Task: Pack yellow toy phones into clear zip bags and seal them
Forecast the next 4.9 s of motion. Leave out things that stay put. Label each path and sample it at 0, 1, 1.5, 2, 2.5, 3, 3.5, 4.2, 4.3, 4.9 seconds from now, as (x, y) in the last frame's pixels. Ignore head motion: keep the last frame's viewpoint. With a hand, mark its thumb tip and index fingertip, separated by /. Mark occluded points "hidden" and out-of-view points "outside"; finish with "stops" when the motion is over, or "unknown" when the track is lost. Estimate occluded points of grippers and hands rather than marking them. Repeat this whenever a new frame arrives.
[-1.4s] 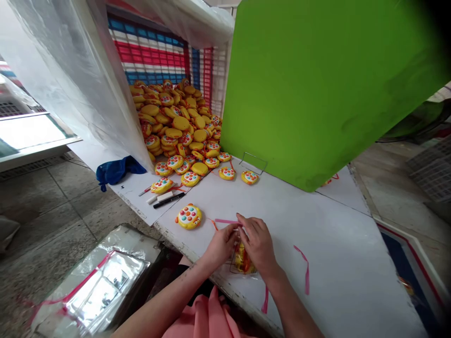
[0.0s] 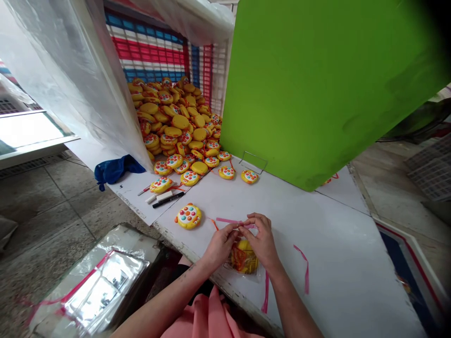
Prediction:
yellow toy phone: (244, 256) (243, 255) (244, 252) (244, 252) (245, 251) (251, 247) (412, 255) hidden hidden hidden
clear plastic bag: (243, 255) (242, 253) (242, 249) (242, 253) (243, 253) (248, 247) (410, 255) hidden hidden hidden
yellow toy phone: (249, 177) (249, 177) (249, 177) (249, 177) (249, 177) (249, 177) (249, 177) (249, 183) (253, 193) (282, 228)
clear plastic bag: hidden hidden hidden hidden hidden (237, 256) (237, 256) (237, 256) (237, 256) (249, 263)
pink peel-off strip: (247, 225) (304, 260) stops
pink peel-off strip: (229, 221) (229, 221) (229, 221) (229, 221) (229, 221) (229, 221) (229, 221) (229, 221) (229, 221) (256, 234)
left hand: (239, 231)/(244, 227) (234, 230)/(235, 232) (232, 230)/(234, 228) (229, 233)/(234, 233) (228, 235)/(230, 236) (230, 228)/(233, 235) (250, 243)/(250, 238) (241, 245)/(242, 241) (244, 244)/(242, 239) (247, 241)/(245, 225)

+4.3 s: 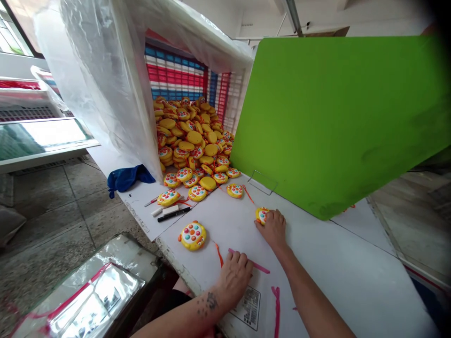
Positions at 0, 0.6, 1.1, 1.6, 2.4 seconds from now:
yellow toy phone: (263, 216) (297, 264) (265, 258) (255, 277) (254, 298)
clear plastic bag: (248, 302) (262, 311) (260, 312) (265, 311) (269, 305)
pink peel-off strip: (252, 263) (274, 278) hidden hidden (280, 278)
left hand: (250, 274)/(248, 268) (254, 272)/(253, 252) (253, 273)/(257, 271) (254, 270)/(255, 269) (244, 256)/(237, 240)
right hand: (258, 221)/(264, 213) (297, 272)/(297, 255) (270, 257)/(266, 242) (263, 252)/(256, 248) (275, 263)/(271, 252)

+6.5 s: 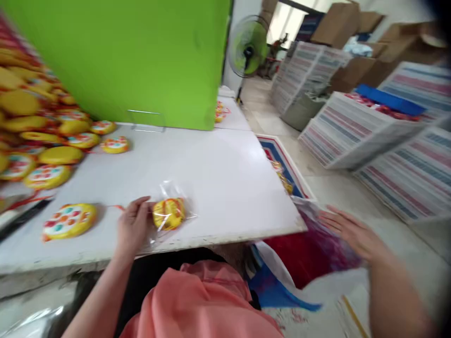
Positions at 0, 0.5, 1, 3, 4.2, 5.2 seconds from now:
yellow toy phone: (169, 213) (165, 219) (156, 241) hidden hidden hidden
clear plastic bag: (170, 212) (166, 216) (154, 242) hidden hidden hidden
white marker pen: hidden outside outside outside (122, 208) (147, 158)
marker cap: hidden hidden hidden hidden (89, 235) (72, 246)
right hand: (336, 212)/(329, 212) (212, 192)/(210, 185) (171, 207)/(168, 201) unknown

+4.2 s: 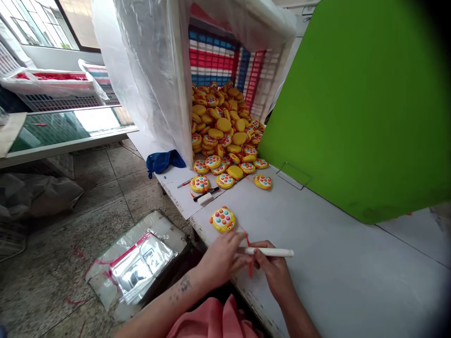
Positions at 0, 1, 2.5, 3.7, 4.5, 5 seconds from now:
yellow toy phone: (223, 220) (223, 220) (253, 246) stops
white marker pen: (270, 252) (326, 239) (288, 250) stops
marker cap: (242, 250) (234, 249) (235, 242) stops
left hand: (244, 248)/(243, 238) (245, 264)/(236, 257) (255, 251)/(240, 245) stops
right hand: (256, 250)/(253, 249) (323, 230)/(309, 233) (272, 239)/(271, 236) (269, 242)/(269, 239) stops

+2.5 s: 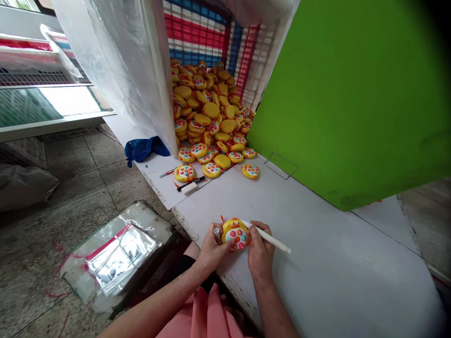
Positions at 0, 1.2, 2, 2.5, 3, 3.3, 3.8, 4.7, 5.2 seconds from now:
yellow toy phone: (235, 235) (236, 236) (236, 236) (236, 236) (236, 235) (235, 236) (235, 235) (252, 238) (260, 239)
white marker pen: (268, 238) (265, 239) (267, 239) (267, 240) (265, 240) (262, 240) (261, 239) (278, 252) (285, 254)
marker cap: (217, 232) (217, 234) (217, 233) (217, 233) (217, 233) (217, 233) (217, 233) (234, 231) (242, 233)
left hand: (236, 239)/(222, 234) (235, 241)/(222, 236) (236, 242)/(222, 237) (236, 242)/(222, 237) (236, 242)/(222, 237) (236, 242)/(222, 237) (236, 242)/(222, 238) (253, 243)/(238, 235) (262, 245)/(245, 236)
right hand: (253, 227)/(253, 225) (251, 230)/(251, 228) (252, 231)/(252, 228) (252, 231)/(252, 229) (250, 232)/(250, 228) (247, 233)/(248, 229) (248, 233)/(249, 229) (265, 240)/(270, 227) (271, 241)/(278, 229)

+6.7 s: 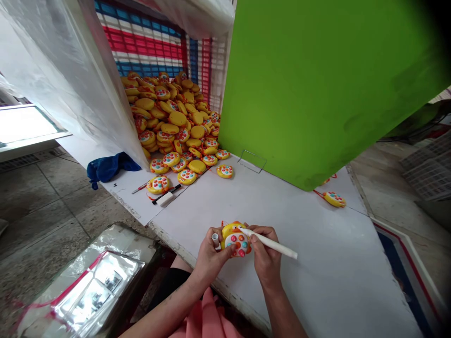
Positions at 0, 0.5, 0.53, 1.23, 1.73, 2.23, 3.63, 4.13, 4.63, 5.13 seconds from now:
yellow toy phone: (237, 240) (236, 240) (237, 240) (441, 281) hidden hidden hidden hidden hidden hidden
white marker pen: (270, 243) (271, 242) (273, 243) (382, 251) (341, 198) (324, 226) (242, 236) (245, 237) (244, 239) (277, 223)
marker cap: (216, 238) (215, 239) (215, 238) (266, 257) (263, 251) (261, 244) (207, 228) (208, 228) (207, 228) (212, 228)
yellow toy phone: (335, 199) (335, 199) (335, 199) (335, 199) (331, 196) (314, 219) (227, 228) (229, 228) (228, 229) (266, 213)
left hand: (235, 244)/(221, 242) (236, 244)/(220, 241) (236, 244)/(220, 241) (260, 254)/(265, 255) (263, 251)/(262, 253) (259, 249)/(264, 245) (224, 232)/(212, 229) (221, 228)/(215, 230) (221, 228)/(214, 231) (220, 227)/(218, 231)
right hand: (254, 236)/(255, 233) (258, 233)/(260, 228) (260, 232)/(261, 226) (364, 237)/(390, 238) (329, 192)/(348, 198) (308, 220)/(325, 216) (230, 233)/(240, 219) (232, 234)/(242, 219) (232, 236)/(241, 221) (267, 217)/(276, 207)

